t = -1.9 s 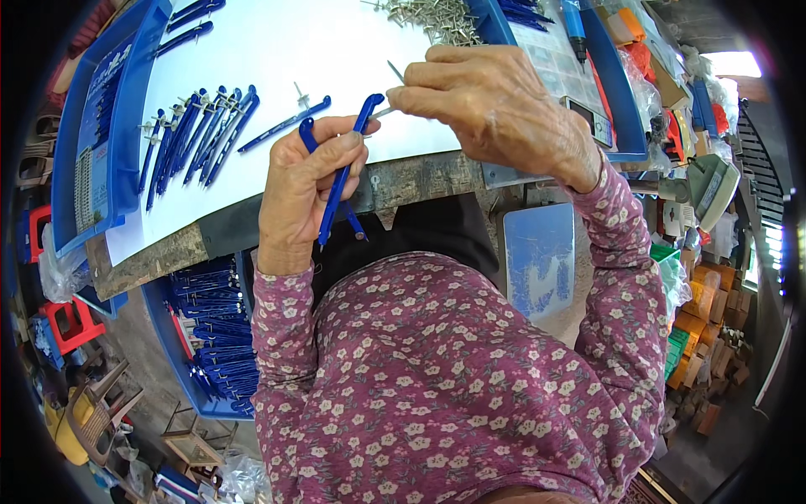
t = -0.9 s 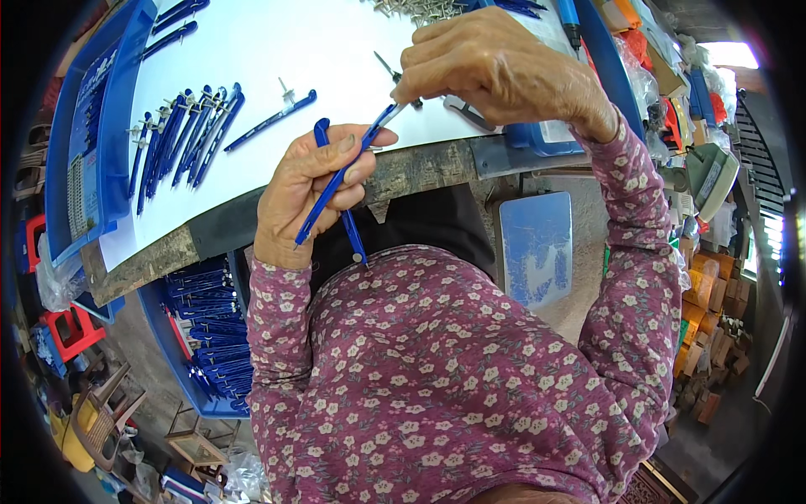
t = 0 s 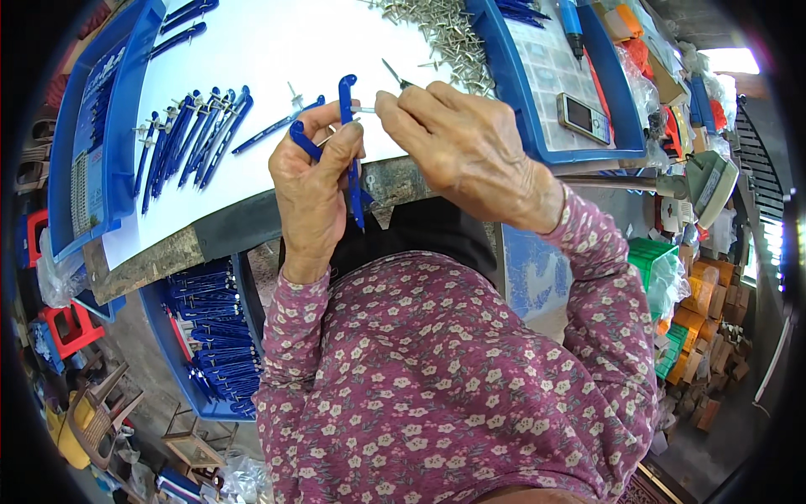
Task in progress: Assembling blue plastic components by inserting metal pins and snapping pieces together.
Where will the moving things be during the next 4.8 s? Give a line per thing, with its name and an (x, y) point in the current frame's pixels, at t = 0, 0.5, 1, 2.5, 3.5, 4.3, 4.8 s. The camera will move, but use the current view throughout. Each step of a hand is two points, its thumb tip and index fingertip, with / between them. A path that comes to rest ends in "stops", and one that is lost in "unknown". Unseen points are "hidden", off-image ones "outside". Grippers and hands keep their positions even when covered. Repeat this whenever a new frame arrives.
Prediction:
blue plastic compass leg: (353, 151) (329, 143) (332, 146) (362, 152) (405, 161) (429, 138) (415, 142)
blue compass leg with metal pin: (327, 161) (311, 156) (319, 163) (346, 163) (388, 172) (363, 163) (364, 163)
left hand: (356, 127)/(353, 110) (323, 116)/(321, 100) (320, 125)/(331, 110) (354, 129)/(362, 116) (397, 145)/(396, 132) (382, 144)/(379, 120) (377, 139)/(388, 127)
right hand: (421, 134)/(388, 98) (423, 134)/(387, 97) (388, 133)/(371, 98) (674, 438)/(657, 428) (431, 137)/(406, 129) (447, 118)/(418, 122) (426, 105)/(406, 110)

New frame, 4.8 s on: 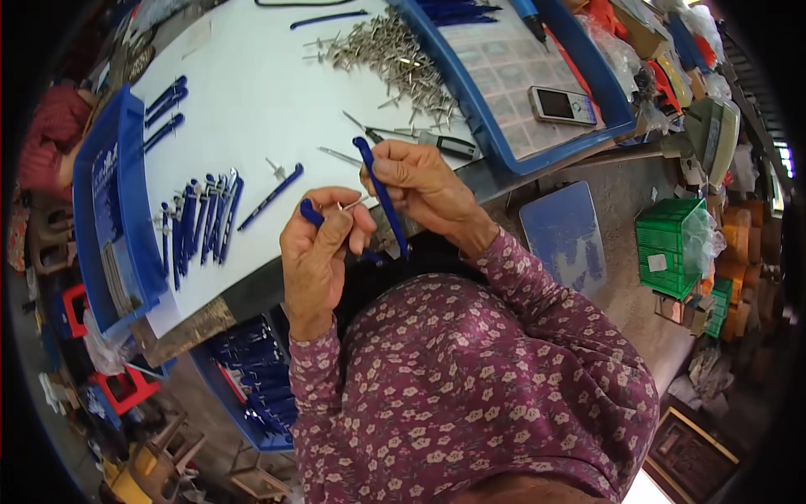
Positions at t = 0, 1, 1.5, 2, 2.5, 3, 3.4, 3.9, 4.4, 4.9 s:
blue plastic compass leg: (382, 197) (372, 208) (373, 210) (368, 215) (365, 214) (360, 207) (352, 209) (356, 219) stops
blue compass leg with metal pin: (338, 232) (328, 227) (329, 228) (327, 234) (325, 235) (326, 244) (318, 245) stops
left hand: (341, 210)/(352, 192) (341, 203)/(337, 189) (343, 203)/(337, 190) (338, 206)/(336, 194) (328, 207)/(339, 196) (327, 210)/(341, 205) (331, 212)/(332, 210) (335, 209)/(328, 208) (330, 209)/(328, 197) (325, 209)/(328, 197)
right hand: (381, 161)/(367, 168) (366, 175)/(354, 187) (364, 178)/(353, 187) (364, 185)/(353, 189) (359, 196)/(354, 193) (360, 201)/(353, 195) (354, 204)/(344, 198) (347, 200)/(336, 187) (349, 202)/(329, 180) (348, 206)/(323, 180)

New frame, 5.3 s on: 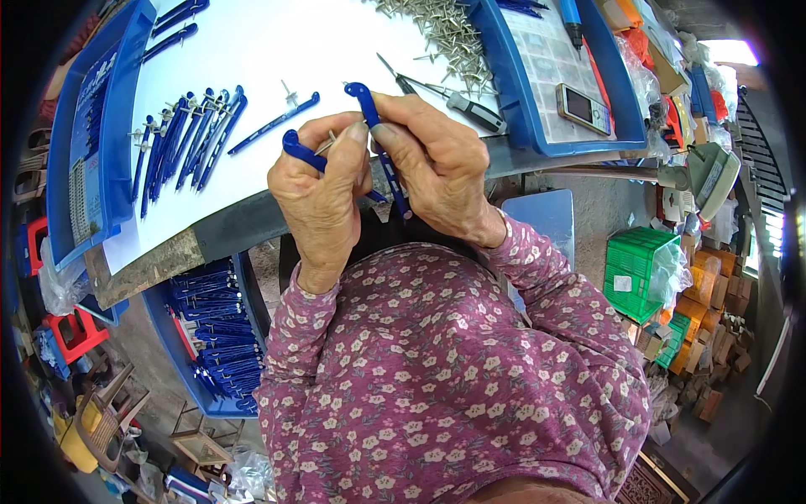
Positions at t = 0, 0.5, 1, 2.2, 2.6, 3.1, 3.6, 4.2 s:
blue plastic compass leg: (382, 150) (378, 148) (395, 162) (390, 75) (376, 80) (376, 95) (354, 95) (370, 128)
blue compass leg with metal pin: (330, 169) (328, 167) (347, 175) (355, 130) (344, 131) (323, 139) (310, 139) (308, 138)
left hand: (355, 129)/(359, 120) (349, 127)/(355, 115) (359, 129)/(372, 121) (392, 125)/(383, 125) (384, 122)/(375, 120) (374, 121)/(365, 118) (343, 111)/(339, 107) (326, 102)/(327, 103)
right hand: (382, 130)/(369, 94) (390, 132)/(371, 90) (406, 130)/(381, 109) (404, 100)/(409, 127) (395, 94)/(395, 116) (390, 99)/(363, 84) (364, 122)/(357, 103) (365, 119)/(353, 141)

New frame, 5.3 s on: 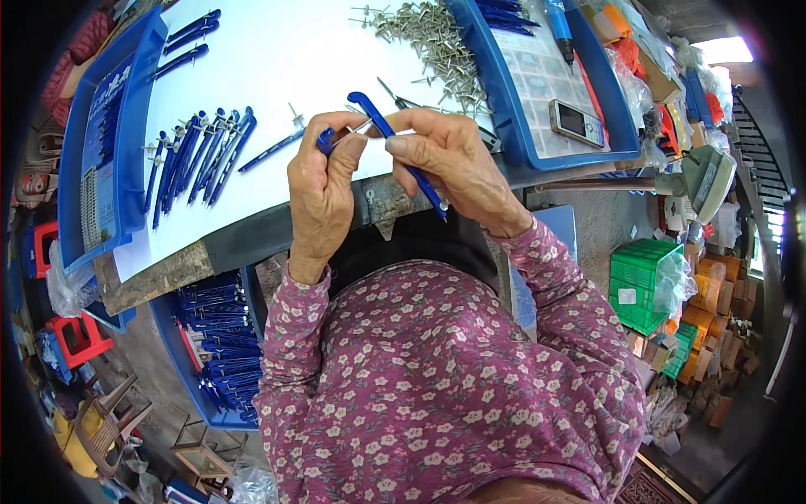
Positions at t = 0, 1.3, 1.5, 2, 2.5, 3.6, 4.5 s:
blue plastic compass leg: (401, 152) (385, 106) (382, 103) (348, 108) (358, 112) (392, 127) (407, 128)
blue compass leg with metal pin: (335, 151) (338, 157) (334, 154) (313, 153) (320, 152) (346, 146) (329, 153)
left hand: (360, 133)/(363, 123) (355, 129)/(372, 125) (347, 125)/(368, 121) (297, 115)/(326, 108) (323, 120)/(339, 117) (366, 125)/(370, 106) (352, 124)/(359, 119)
right hand: (393, 142)/(373, 144) (379, 87)/(372, 76) (381, 80)/(384, 55) (372, 123)/(376, 118) (362, 121)/(352, 140) (390, 114)/(374, 137) (451, 96)/(396, 82)

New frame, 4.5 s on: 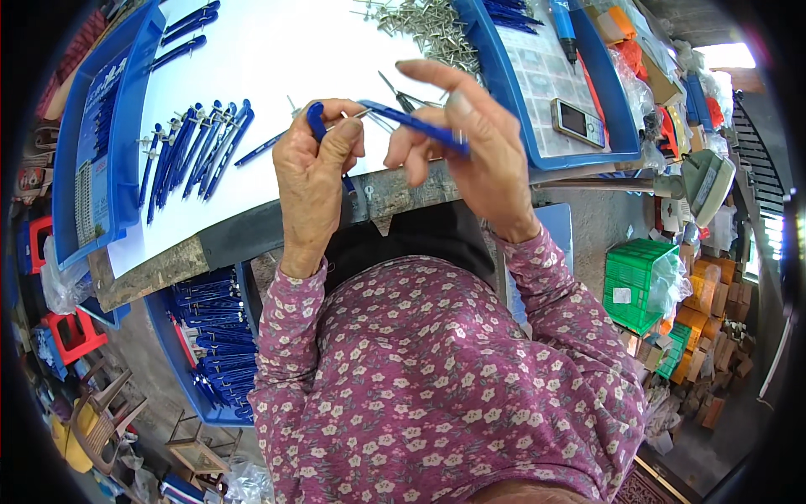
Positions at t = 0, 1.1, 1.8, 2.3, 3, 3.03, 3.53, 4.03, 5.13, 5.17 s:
blue plastic compass leg: (413, 123) (374, 148) (364, 127) (368, 130) (352, 139) (352, 140) (351, 143) (346, 146) (397, 145) (396, 145)
blue compass leg with metal pin: (330, 147) (327, 149) (342, 170) (356, 173) (343, 165) (344, 165) (352, 173) (350, 176) (352, 162) (351, 160)
left hand: (355, 118)/(362, 112) (346, 120)/(355, 109) (322, 129)/(351, 124) (327, 135)/(353, 126) (318, 138)/(347, 128) (317, 138)/(347, 128) (324, 139)/(350, 135) (323, 141)/(347, 142) (360, 129)/(375, 126) (361, 130)/(374, 126)
right hand: (461, 92)/(402, 75) (399, 160)/(365, 174) (384, 124)/(368, 106) (375, 155)/(383, 155) (362, 171)/(368, 165) (363, 171)/(366, 158) (366, 173)/(379, 167) (362, 176)/(375, 165) (392, 147)/(389, 158) (391, 147)/(388, 159)

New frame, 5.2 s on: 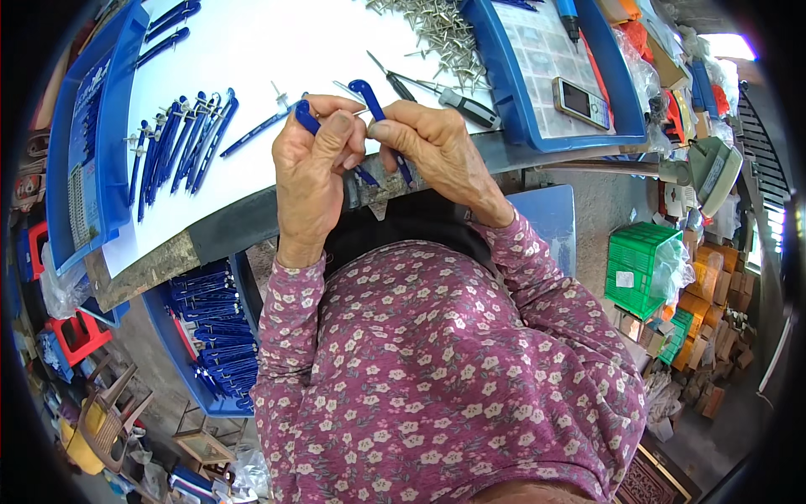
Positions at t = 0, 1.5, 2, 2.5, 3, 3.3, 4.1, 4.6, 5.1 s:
blue plastic compass leg: (383, 127) (395, 146) (399, 93) (409, 113) (345, 88) (357, 87) (364, 120) (361, 125) (370, 104)
blue compass leg with metal pin: (334, 146) (322, 141) (331, 139) (307, 121) (292, 130) (298, 136) (284, 136) (297, 136) (308, 143)
left hand: (343, 113)/(358, 109) (355, 118)/(355, 112) (369, 116)/(379, 118) (344, 99)/(344, 113) (303, 85)/(321, 89) (316, 98)/(334, 105) (296, 99)/(311, 103) (309, 101)/(326, 102) (312, 102)/(346, 92)
right hand: (378, 130)/(376, 142) (394, 159)/(381, 93) (376, 77)/(387, 26) (377, 71)/(328, 89) (345, 117)/(328, 105) (365, 82)/(328, 67) (364, 147)/(349, 128) (366, 150)/(357, 120) (365, 98)/(355, 82)

